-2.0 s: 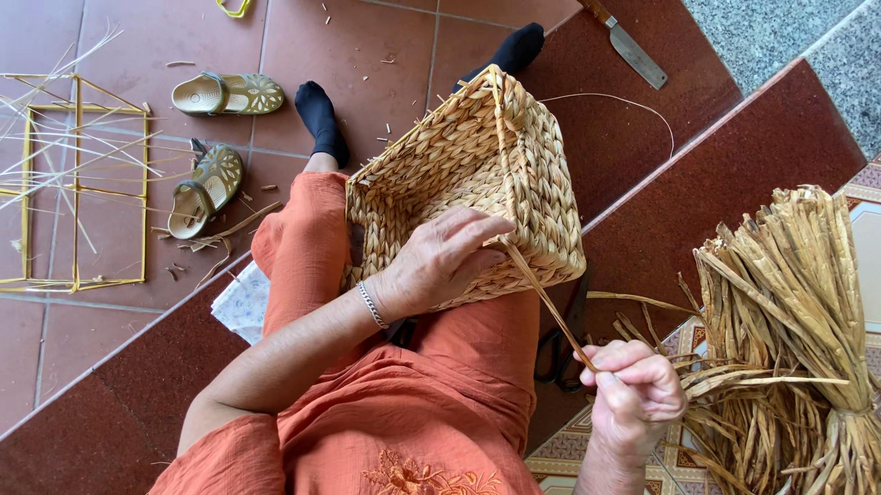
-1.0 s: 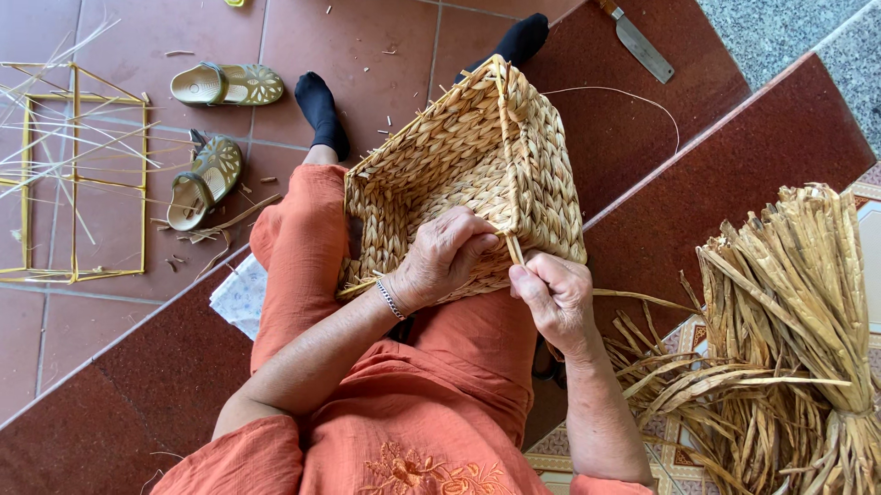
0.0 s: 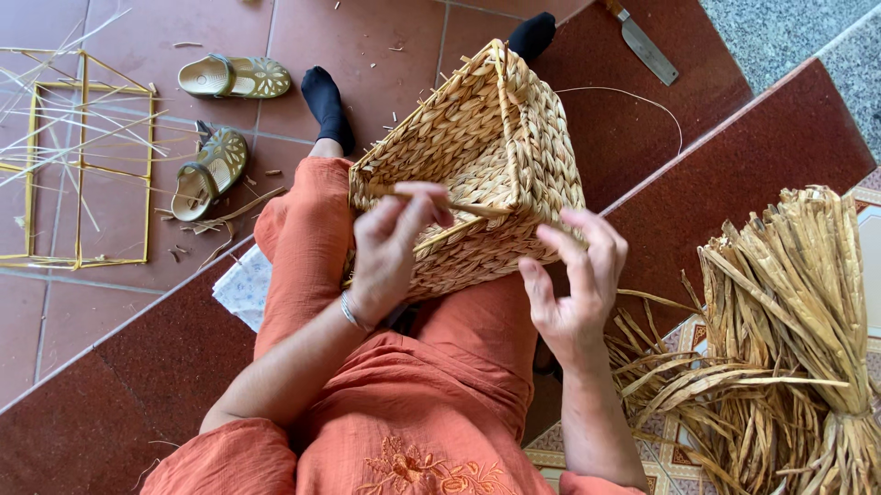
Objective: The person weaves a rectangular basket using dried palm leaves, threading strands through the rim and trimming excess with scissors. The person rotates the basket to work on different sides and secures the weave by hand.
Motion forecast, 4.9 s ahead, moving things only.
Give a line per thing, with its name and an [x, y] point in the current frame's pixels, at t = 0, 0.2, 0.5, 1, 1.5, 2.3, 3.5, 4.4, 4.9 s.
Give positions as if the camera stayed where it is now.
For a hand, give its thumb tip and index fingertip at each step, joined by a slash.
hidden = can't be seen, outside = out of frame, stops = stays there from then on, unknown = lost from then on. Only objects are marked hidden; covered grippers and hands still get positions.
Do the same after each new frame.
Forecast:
dried palm leaf strand: [443, 203] [438, 169] [465, 175] [475, 184] [470, 197] [479, 197] [486, 198] [502, 272] [496, 244]
left hand: [434, 211]/[443, 193] [395, 147]/[390, 123] [425, 145]/[423, 114] [473, 166]/[486, 170] [497, 207]/[505, 192] [503, 215]/[511, 204] [486, 196]/[498, 195] [494, 225]/[497, 211] [488, 230]/[499, 202]
right hand: [521, 267]/[541, 240] [506, 232]/[541, 199] [495, 224]/[540, 198] [507, 221]/[542, 201] [505, 220]/[540, 201] [508, 221]/[542, 200] [504, 242]/[512, 253] [534, 277]/[517, 269] [485, 257]/[496, 263]

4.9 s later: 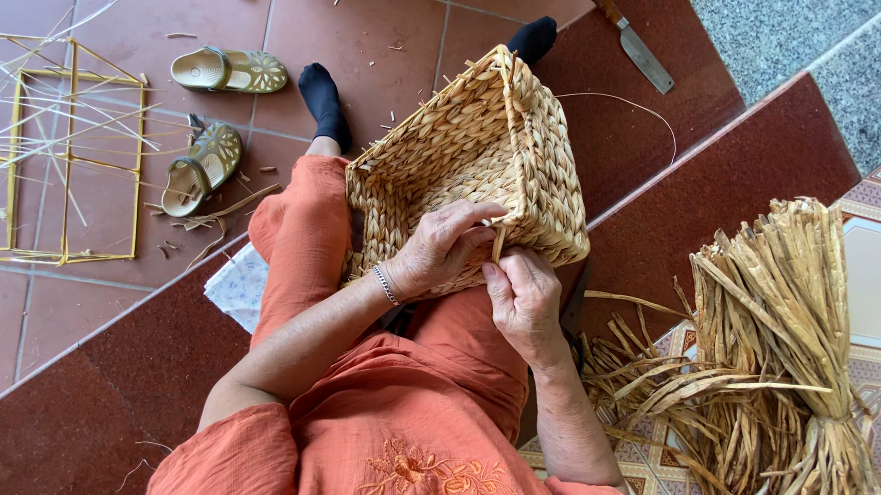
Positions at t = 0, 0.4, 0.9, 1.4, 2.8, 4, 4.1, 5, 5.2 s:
dried palm leaf strand: [497, 249] [485, 257] [463, 163] [480, 185] [482, 207] [493, 261] [494, 263] [492, 254] [491, 252]
left hand: [489, 234]/[501, 207] [475, 262]/[487, 216] [479, 191]/[481, 168] [462, 187]/[475, 152] [486, 226]/[507, 207] [479, 223]/[489, 213] [478, 229]/[488, 217] [485, 240]/[485, 223] [483, 238]/[486, 216]
right hand: [486, 262]/[497, 268] [464, 281]/[484, 290] [498, 230]/[539, 193] [495, 234]/[542, 195] [494, 237]/[541, 212] [504, 303]/[508, 306] [500, 308]/[506, 308] [487, 267]/[501, 290] [481, 275]/[498, 303]

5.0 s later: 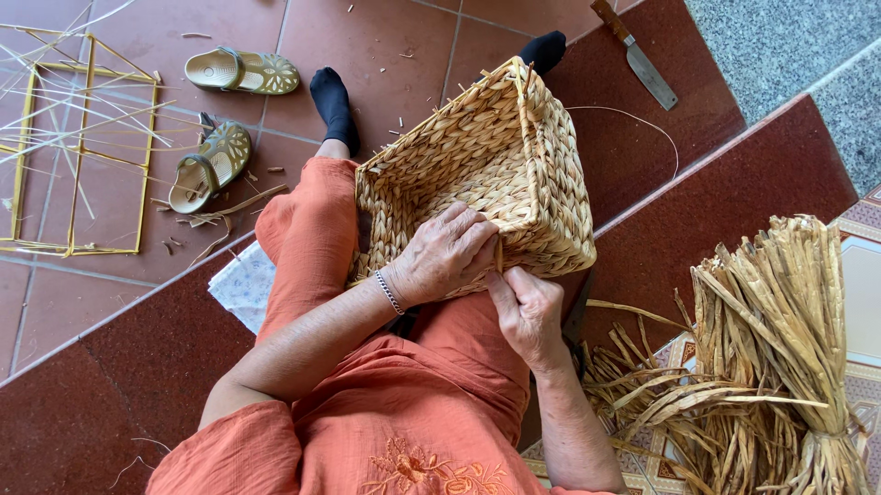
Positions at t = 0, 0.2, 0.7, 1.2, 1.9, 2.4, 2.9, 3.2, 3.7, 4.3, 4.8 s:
dried palm leaf strand: [498, 258] [497, 257] [462, 194] [478, 195] [493, 207] [493, 209] [496, 211] [494, 215] [498, 240] [504, 266] [497, 255]
left hand: [492, 245]/[493, 228] [491, 243]/[494, 221] [489, 216]/[488, 220] [482, 187]/[474, 148] [486, 194]/[502, 189] [492, 217]/[506, 209] [495, 228]/[513, 214] [485, 230]/[516, 204] [480, 224]/[499, 212] [489, 235]/[492, 225] [483, 254]/[494, 225]
right hand: [492, 272]/[506, 294] [487, 279]/[503, 307] [509, 231]/[539, 203] [503, 238]/[542, 194] [508, 241]/[543, 196] [510, 240]/[545, 196] [507, 239]/[548, 215] [501, 241]/[520, 240] [514, 260]/[520, 265] [520, 302]/[525, 294] [488, 265]/[500, 276]

